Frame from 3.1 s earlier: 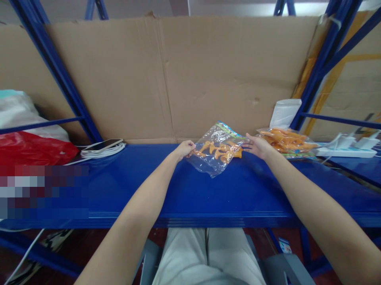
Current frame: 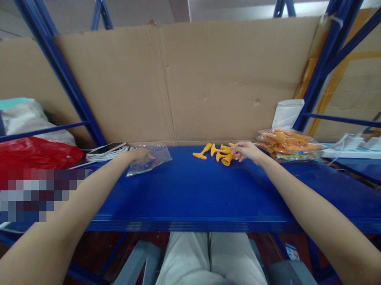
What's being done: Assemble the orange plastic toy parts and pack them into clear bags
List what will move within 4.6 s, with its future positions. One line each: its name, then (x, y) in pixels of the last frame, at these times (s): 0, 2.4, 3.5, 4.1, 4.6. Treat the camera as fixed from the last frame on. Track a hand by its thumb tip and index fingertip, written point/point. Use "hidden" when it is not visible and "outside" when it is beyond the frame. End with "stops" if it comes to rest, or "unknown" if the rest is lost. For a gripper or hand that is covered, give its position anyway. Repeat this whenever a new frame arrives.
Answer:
clear plastic bag with colorful header: (150, 159) (135, 156) (126, 157) stops
clear plastic bag of orange toy parts: (289, 141) hidden (290, 104) (223, 155) (213, 160)
left hand: (147, 160)/(152, 157) (138, 157)/(138, 155) (150, 146)/(148, 145) (206, 150)/(204, 152) (196, 149)/(193, 152)

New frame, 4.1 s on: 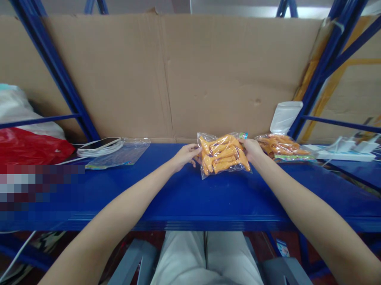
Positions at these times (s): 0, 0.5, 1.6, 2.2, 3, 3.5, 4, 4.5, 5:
clear plastic bag of orange toy parts: (223, 154) (213, 160) (211, 157) (215, 162) (214, 162) (212, 162) stops
left hand: (205, 149)/(204, 151) (195, 148)/(193, 151) (188, 158)/(188, 159) (195, 173)/(189, 170) (189, 157)/(190, 157) (183, 152)/(180, 155) unknown
right hand: (235, 140)/(237, 140) (228, 148)/(227, 148) (232, 164)/(228, 164) (233, 162)/(234, 169) (234, 165)/(236, 172) (233, 167)/(232, 175) stops

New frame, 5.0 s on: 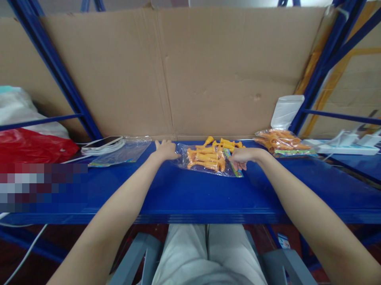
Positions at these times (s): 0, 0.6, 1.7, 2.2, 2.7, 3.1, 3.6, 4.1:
clear plastic bag of orange toy parts: (210, 160) (210, 159) (213, 145) (210, 135) (209, 125) (226, 113) (244, 87) (218, 113)
left hand: (181, 153)/(175, 151) (191, 153)/(193, 156) (189, 143)/(196, 146) (197, 145)/(202, 147) (196, 147)/(199, 147) (205, 155)/(208, 148) (207, 155)/(209, 148) (177, 130)/(196, 135)
right hand: (233, 163)/(234, 170) (222, 151)/(222, 154) (231, 131)/(228, 128) (216, 108)/(215, 105) (210, 95)/(211, 93) (232, 84)/(230, 87) (255, 59)/(252, 59) (247, 118)/(246, 120)

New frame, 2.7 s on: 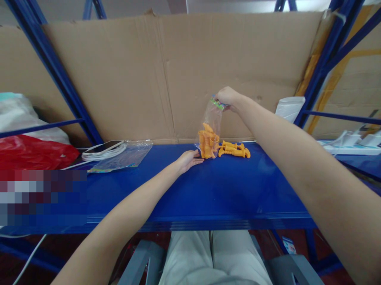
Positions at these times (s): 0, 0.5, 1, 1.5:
clear plastic bag of orange toy parts: (211, 128) (228, 116) (245, 90) (219, 116)
left hand: (198, 151)/(202, 150) (208, 158)/(211, 151) (210, 159)/(211, 151) (179, 134)/(198, 139)
right hand: (212, 98)/(212, 97) (233, 88)/(231, 90) (256, 62)/(254, 62) (250, 120)/(248, 123)

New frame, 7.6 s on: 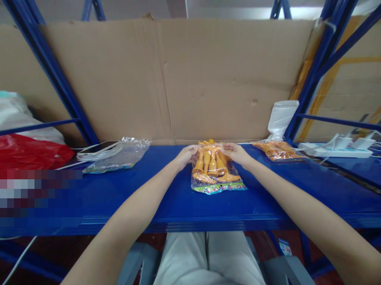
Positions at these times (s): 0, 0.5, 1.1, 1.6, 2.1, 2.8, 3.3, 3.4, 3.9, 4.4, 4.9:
clear plastic bag of orange toy parts: (215, 169) (220, 172) (223, 173) (223, 172) (222, 173) (220, 168) (211, 166) (210, 165) (212, 169) (208, 168) (208, 167)
left hand: (199, 148)/(201, 150) (203, 151)/(205, 150) (209, 156)/(210, 151) (203, 152)/(204, 154) (224, 148)/(220, 144) (215, 140)/(216, 140) (204, 130)/(205, 129) (204, 127)/(203, 128) (203, 144)/(202, 144) (194, 140)/(194, 142) (192, 149)/(188, 150)
right hand: (220, 150)/(220, 148) (229, 145)/(230, 147) (233, 142)/(232, 143) (232, 144)/(231, 145) (231, 143)/(230, 143) (219, 147)/(222, 147) (208, 159)/(206, 145) stops

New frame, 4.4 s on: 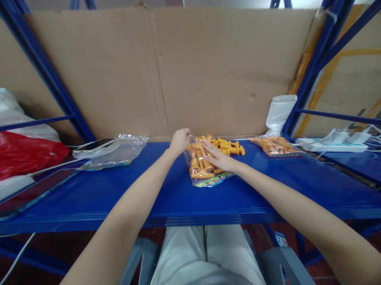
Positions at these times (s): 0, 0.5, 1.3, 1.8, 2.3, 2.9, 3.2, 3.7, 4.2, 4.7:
clear plastic bag of orange toy parts: (205, 164) (205, 163) (205, 163) (205, 163) (208, 163) (210, 164) (212, 166) (212, 141) (202, 115) (198, 116)
left hand: (191, 136)/(191, 138) (189, 145)/(185, 146) (184, 143)/(181, 146) (176, 136)/(176, 139) (178, 140)/(181, 136) (193, 172)/(197, 143) (199, 168)/(203, 146) (201, 137)/(199, 145) (193, 107)/(197, 112) unknown

